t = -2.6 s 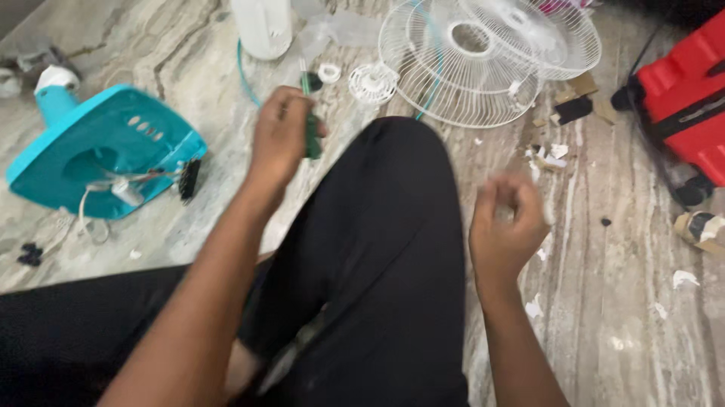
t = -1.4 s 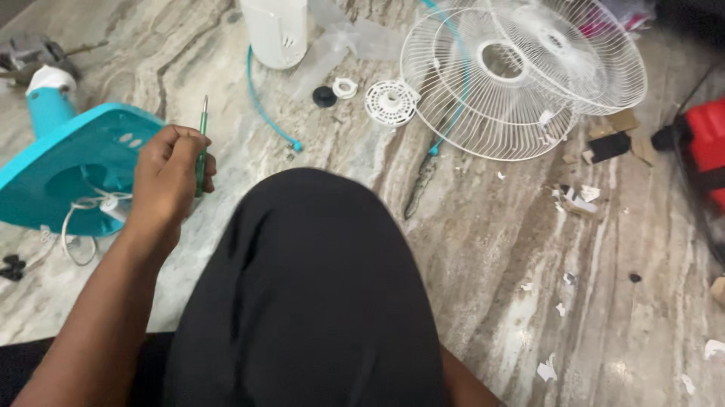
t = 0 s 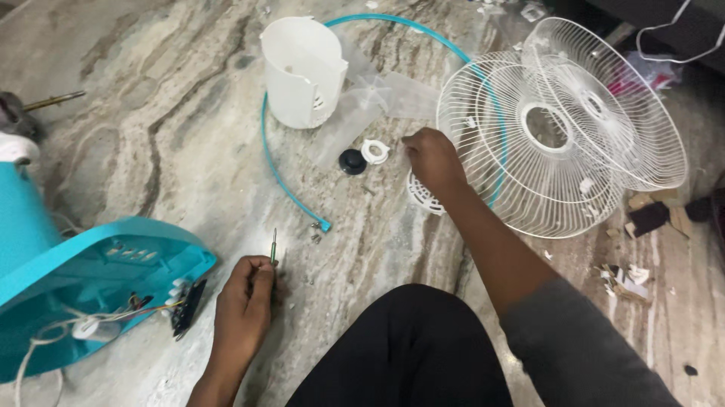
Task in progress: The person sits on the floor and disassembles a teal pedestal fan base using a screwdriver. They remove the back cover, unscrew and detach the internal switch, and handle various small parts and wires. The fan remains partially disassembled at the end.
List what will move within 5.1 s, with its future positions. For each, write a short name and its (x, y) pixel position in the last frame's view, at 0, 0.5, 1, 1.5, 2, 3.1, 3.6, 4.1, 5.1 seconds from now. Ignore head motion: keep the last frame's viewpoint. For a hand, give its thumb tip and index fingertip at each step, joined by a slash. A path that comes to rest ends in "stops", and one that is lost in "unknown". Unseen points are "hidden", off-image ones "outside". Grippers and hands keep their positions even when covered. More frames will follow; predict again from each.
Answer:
green-handled screwdriver: (273, 258) (277, 259) (279, 269) (277, 271) (267, 276) (188, 255) (195, 194) (207, 184) (10, 335)
teal fan base with neck and motor: (79, 277) (79, 277) (79, 277) (79, 277) (79, 277) (79, 277) (74, 284) (92, 263) (104, 256)
black push-button switch assembly: (186, 306) (186, 306) (186, 306) (186, 306) (186, 306) (186, 306) (192, 308) (199, 296) (202, 284)
left hand: (267, 268)/(275, 272) (297, 284)/(275, 275) (300, 290)/(276, 282) (297, 293)/(274, 285) (265, 289)/(268, 286) (14, 378)/(25, 379) (9, 375)/outside (26, 370)/outside outside
right hand: (413, 153)/(406, 146) (366, 200)/(360, 196) (310, 283)/(307, 274) (315, 280)/(309, 275) (324, 245)/(316, 232) (164, 267)/(178, 250) (176, 228)/(191, 215) (177, 215)/(207, 203) outside

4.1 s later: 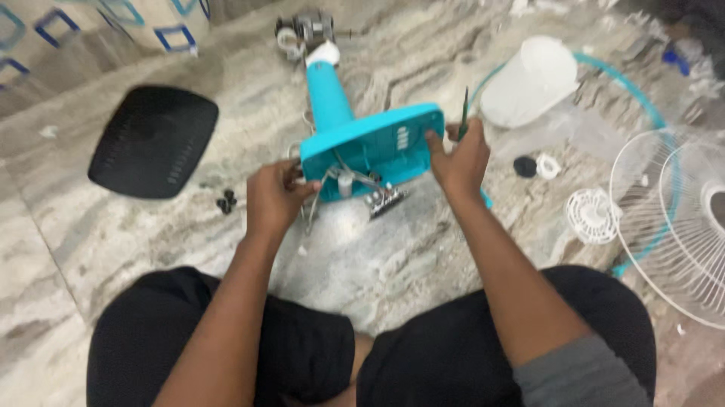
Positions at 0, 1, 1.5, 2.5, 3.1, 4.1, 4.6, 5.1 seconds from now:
green-handled screwdriver: (463, 120) (380, 149) (395, 151) (538, 138) (715, 232) (641, 186) (557, 142) (471, 176)
left hand: (318, 185)/(305, 160) (184, 184)/(168, 157) (189, 163)/(169, 138) (404, 153)/(396, 129) (605, 178)/(595, 117) (585, 152)/(561, 94) (519, 165)/(502, 122) (400, 213)/(378, 178)
right hand: (428, 134)/(454, 133) (364, 143)/(362, 138) (382, 137)/(379, 135) (523, 140)/(509, 137) (704, 227)/outside (629, 187)/(651, 157) (549, 146)/(546, 116) (462, 181)/(448, 162)

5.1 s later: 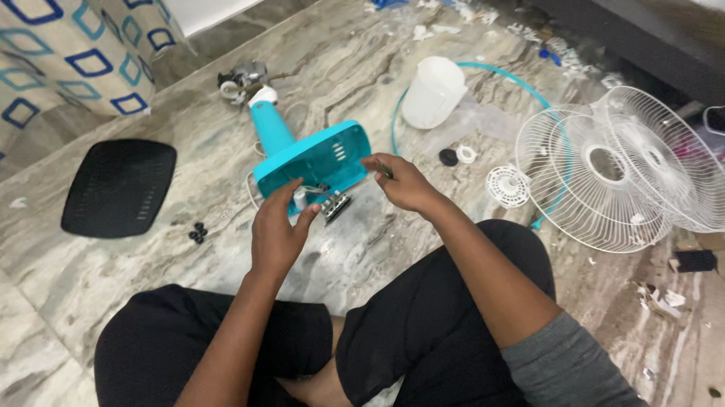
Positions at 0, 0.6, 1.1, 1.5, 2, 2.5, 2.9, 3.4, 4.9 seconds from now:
green-handled screwdriver: (383, 170) (342, 219) (327, 203) (355, 190) (371, 158) (350, 164) (353, 164) (367, 180) (359, 187)
teal fan base with neck and motor: (306, 158) (306, 158) (306, 158) (306, 158) (295, 160) (273, 171) (278, 175) (271, 179) (266, 199)
black push-button switch assembly: (335, 206) (335, 206) (324, 212) (322, 208) (322, 208) (320, 213) (305, 217) (293, 217) (319, 247)
left hand: (320, 205)/(298, 180) (301, 210)/(298, 208) (311, 215)/(309, 201) (295, 204)/(294, 210) (324, 227)/(310, 202) (310, 229)/(306, 216) (287, 224)/(291, 206) (274, 214)/(278, 195) (302, 256)/(299, 241)
right hand: (376, 175)/(362, 161) (352, 226)/(342, 222) (331, 218)/(326, 199) (353, 196)/(359, 193) (353, 169)/(367, 138) (339, 172)/(342, 152) (346, 173)/(344, 158) (351, 176)/(347, 156) (345, 189)/(344, 174)

